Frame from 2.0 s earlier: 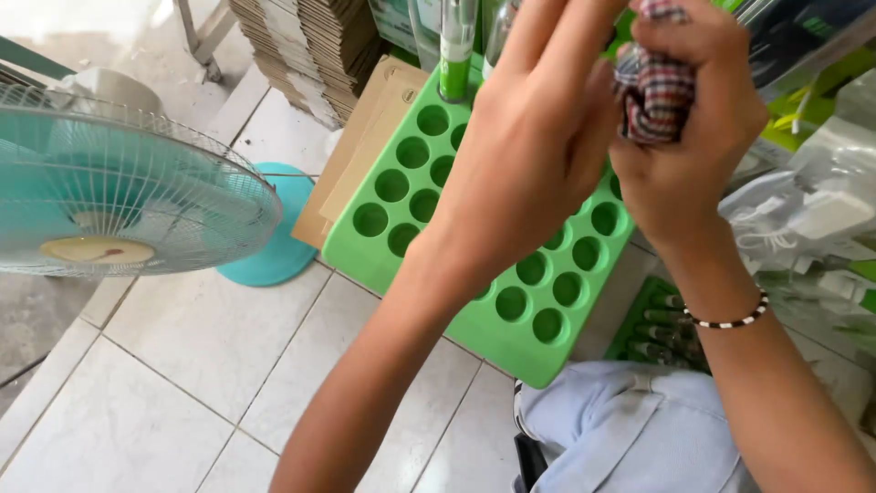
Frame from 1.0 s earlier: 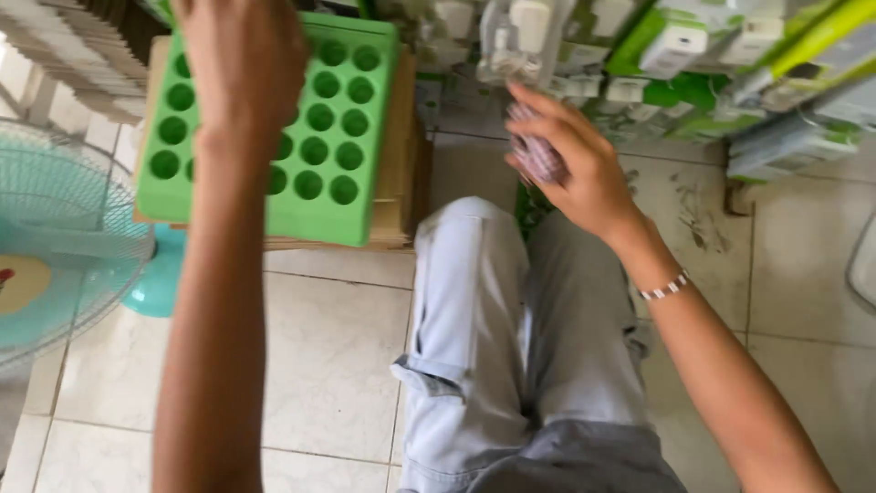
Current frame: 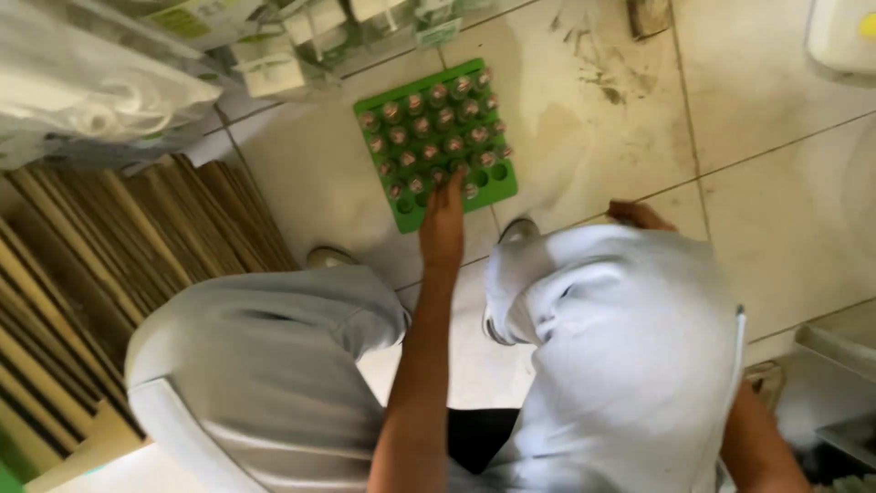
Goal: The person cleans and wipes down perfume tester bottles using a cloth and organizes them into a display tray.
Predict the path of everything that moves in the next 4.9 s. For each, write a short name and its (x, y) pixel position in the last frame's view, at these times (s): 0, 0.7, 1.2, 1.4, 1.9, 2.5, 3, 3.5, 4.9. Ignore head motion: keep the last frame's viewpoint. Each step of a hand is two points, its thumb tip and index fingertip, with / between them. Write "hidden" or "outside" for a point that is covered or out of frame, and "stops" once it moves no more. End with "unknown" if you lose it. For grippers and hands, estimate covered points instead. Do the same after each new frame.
clear tube with green label: hidden (610, 395) hidden outside outside outside outside outside hidden
left hand: (452, 205)/(455, 175) (624, 367)/(631, 283) unknown
right hand: (654, 316)/(656, 291) outside unknown

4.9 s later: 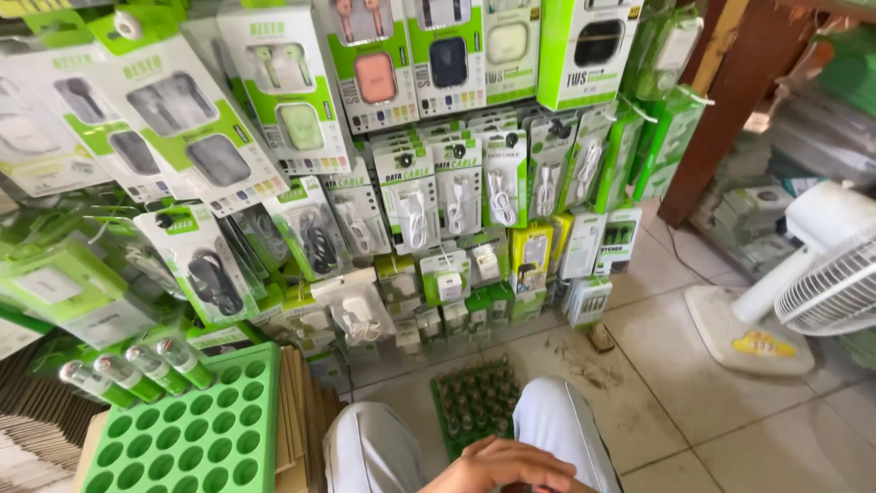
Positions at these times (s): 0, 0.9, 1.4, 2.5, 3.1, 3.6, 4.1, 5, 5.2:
red checkered cloth: hidden (541, 457) (552, 447) hidden hidden (471, 375) (488, 392) (473, 363) (476, 361)
clear tube with green label: hidden hidden (536, 461) hidden (447, 396) (441, 363) (465, 372) (456, 352) (457, 348)
left hand: outside/(558, 484) (526, 471)/(532, 438) (540, 475)/(535, 449) (504, 457)/(516, 450) (447, 397)/(446, 378) (454, 386)/(428, 354) (472, 385)/(448, 361) (462, 354)/(452, 330) (451, 327)/(427, 335)
right hand: outside/(512, 477) (522, 466)/(527, 436) (535, 446)/(541, 414) unknown

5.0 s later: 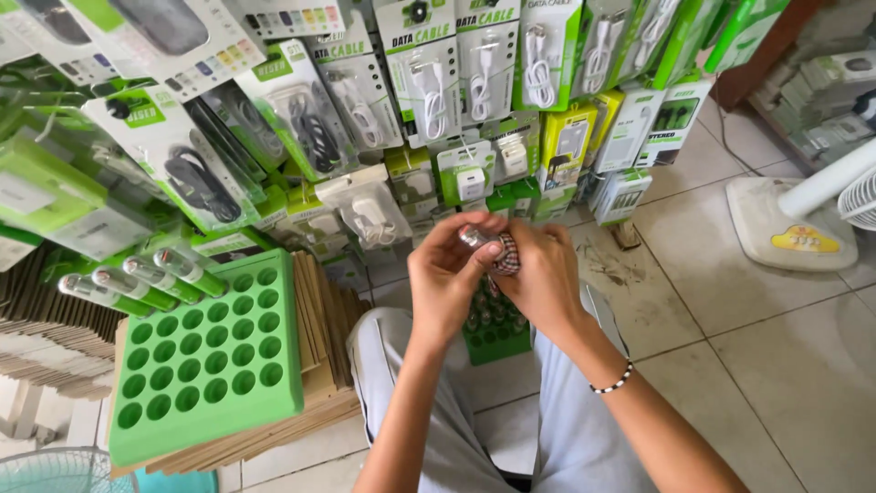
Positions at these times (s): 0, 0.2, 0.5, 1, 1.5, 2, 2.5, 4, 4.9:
red checkered cloth: (505, 255) (512, 253) (538, 261) (596, 298) (602, 295) (610, 277) (581, 306) (619, 326) (568, 343)
clear tube with green label: (487, 242) (489, 238) (500, 250) (511, 253) (531, 268) (529, 284) (497, 276) (520, 379) (496, 306)
left hand: (498, 246)/(485, 217) (482, 214)/(454, 222) (478, 206)/(485, 225) (448, 240)/(469, 280) (465, 271)/(484, 319) (511, 311)/(509, 351) (414, 257)/(449, 261) (556, 456)/(501, 440) (404, 277)/(437, 285)
right hand: (496, 267)/(506, 235) (506, 254)/(516, 218) (504, 257)/(516, 234) (560, 278)/(575, 271) (572, 263)/(601, 265) (577, 256)/(597, 243) (551, 265)/(581, 270) (578, 323)/(596, 328) (544, 301)/(570, 312)

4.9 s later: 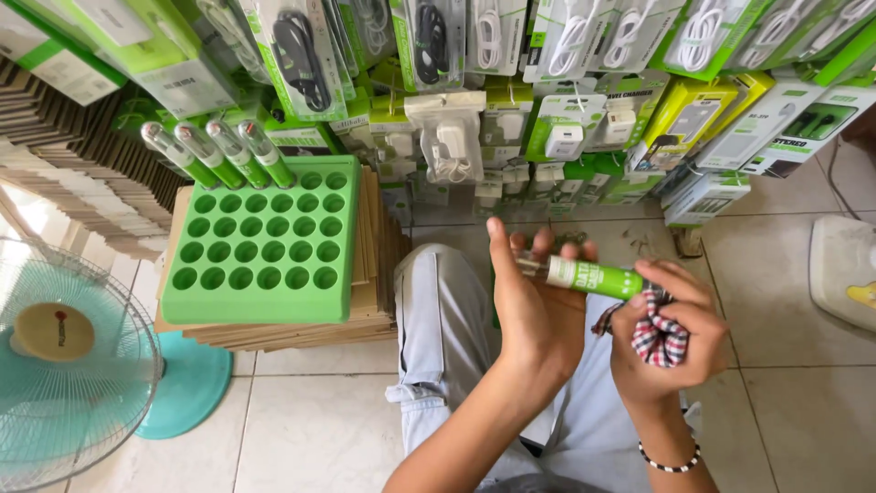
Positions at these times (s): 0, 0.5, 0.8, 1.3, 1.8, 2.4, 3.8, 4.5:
red checkered cloth: (657, 333) (712, 261) (661, 320) (663, 337) (652, 347) (643, 368) (592, 328) (619, 420)
clear tube with green label: (586, 277) (566, 316) (549, 279) (570, 285) (569, 299) (596, 370) (566, 282) (571, 367)
left hand: (492, 224)/(526, 241) (486, 281)/(512, 322) (437, 237)/(484, 275) (454, 260)/(498, 293) (462, 277)/(503, 313) (516, 311)/(520, 350) (522, 220)/(536, 250) (568, 262)/(544, 317)
right hand: (639, 284)/(671, 301) (760, 238)/(718, 223) (638, 306)/(656, 266) (637, 296)/(655, 296) (634, 308)/(649, 308) (610, 337)/(583, 349) (542, 321)/(600, 259) (590, 392)/(565, 419)

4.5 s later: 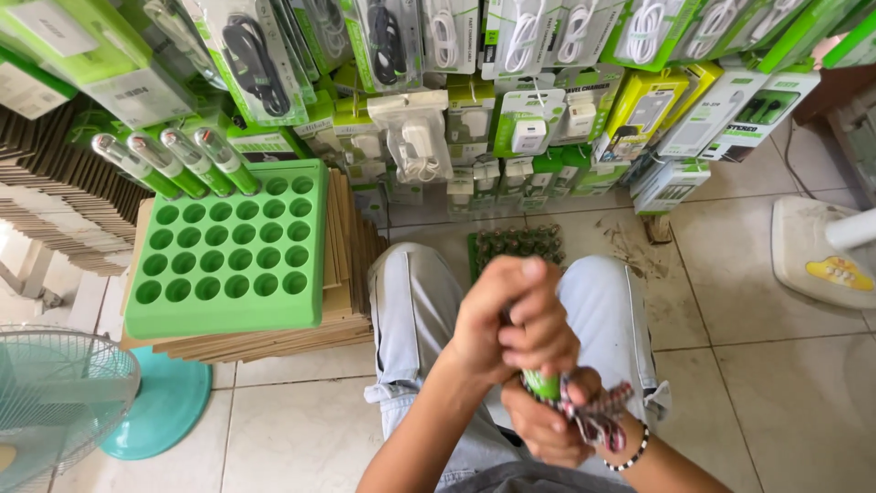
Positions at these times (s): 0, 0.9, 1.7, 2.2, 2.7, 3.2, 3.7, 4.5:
red checkered cloth: (591, 411) (597, 296) (561, 279) (412, 224) (320, 224) (271, 146) (275, 153) (455, 170)
clear tube with green label: (541, 363) (614, 261) (533, 315) (399, 288) (299, 212) (244, 139) (254, 146) (256, 169)
left hand: (528, 260)/(510, 315) (564, 340)/(560, 288) (505, 368)/(526, 379) (413, 352)/(399, 326) (281, 262)/(235, 217) (242, 134)/(216, 101) (256, 146)/(241, 124) (409, 176)/(390, 146)
right hand: (562, 386)/(540, 414) (583, 265)/(585, 257) (559, 225)/(540, 240) (424, 177)/(405, 174) (288, 223)/(293, 177) (253, 147)/(229, 99) (257, 151)/(236, 111) (441, 158)/(432, 122)

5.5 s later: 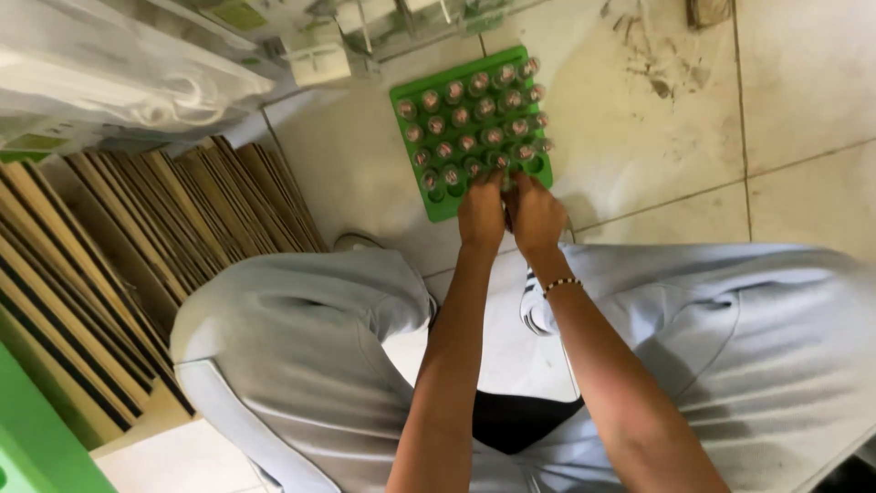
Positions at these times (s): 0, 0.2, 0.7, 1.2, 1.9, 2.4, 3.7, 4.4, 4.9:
red checkered cloth: (508, 210) (514, 208) (586, 272) (867, 446) outside outside outside outside outside
clear tube with green label: (502, 175) (505, 182) (535, 205) outside outside outside outside outside outside
left hand: (493, 196)/(503, 169) (495, 188)/(505, 177) (529, 233)/(519, 183) outside/(562, 480) outside outside outside outside outside/(378, 470)
right hand: (506, 192)/(516, 182) (512, 186)/(515, 182) (551, 234)/(572, 201) outside outside outside outside outside outside

